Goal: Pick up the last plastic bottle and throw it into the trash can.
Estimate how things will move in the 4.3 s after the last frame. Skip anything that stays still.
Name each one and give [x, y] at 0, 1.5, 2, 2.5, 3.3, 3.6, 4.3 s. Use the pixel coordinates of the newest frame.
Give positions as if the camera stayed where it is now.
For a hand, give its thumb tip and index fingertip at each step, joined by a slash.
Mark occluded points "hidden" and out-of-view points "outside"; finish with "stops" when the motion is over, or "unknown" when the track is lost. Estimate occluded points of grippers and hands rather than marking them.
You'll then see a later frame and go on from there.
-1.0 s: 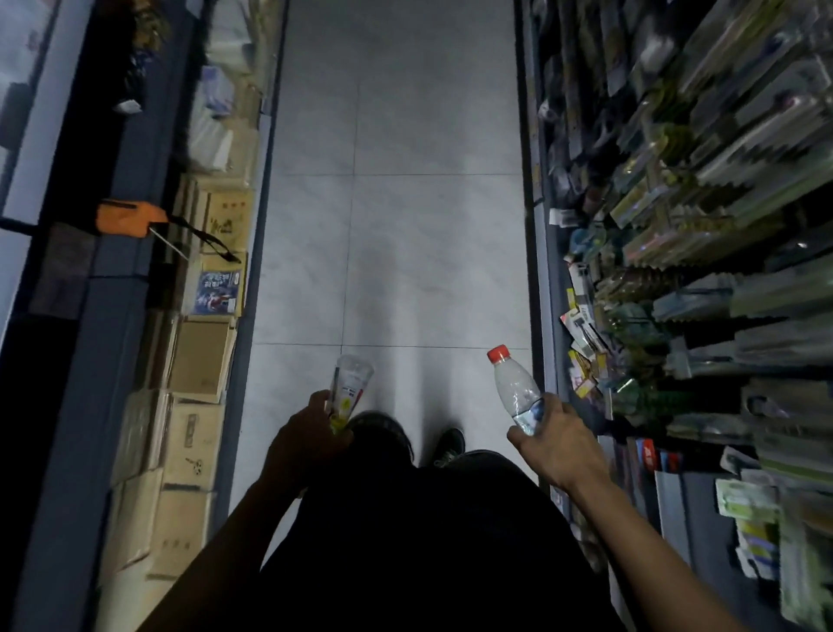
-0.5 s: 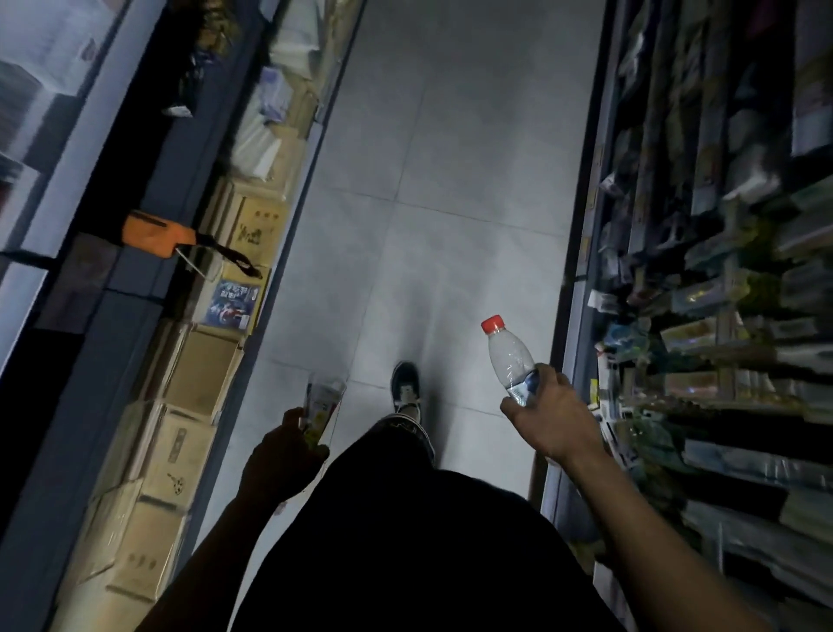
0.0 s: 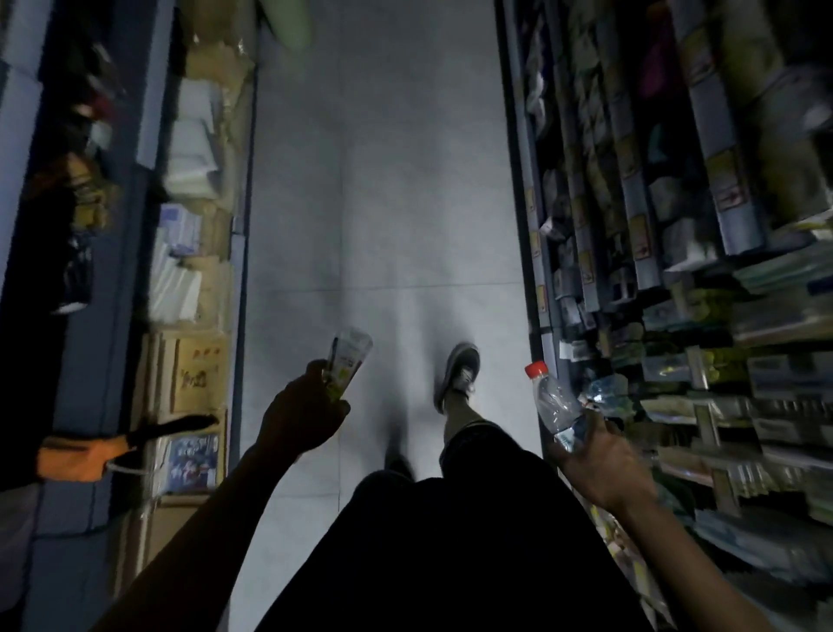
clear plastic bottle with red cap: [561, 414] outside outside outside outside outside outside
clear plastic bottle with yellow-green label: [338, 374] outside outside outside outside outside outside
left hand: [349, 400]/[327, 362] outside unknown
right hand: [548, 440]/[578, 424] outside outside outside outside outside outside

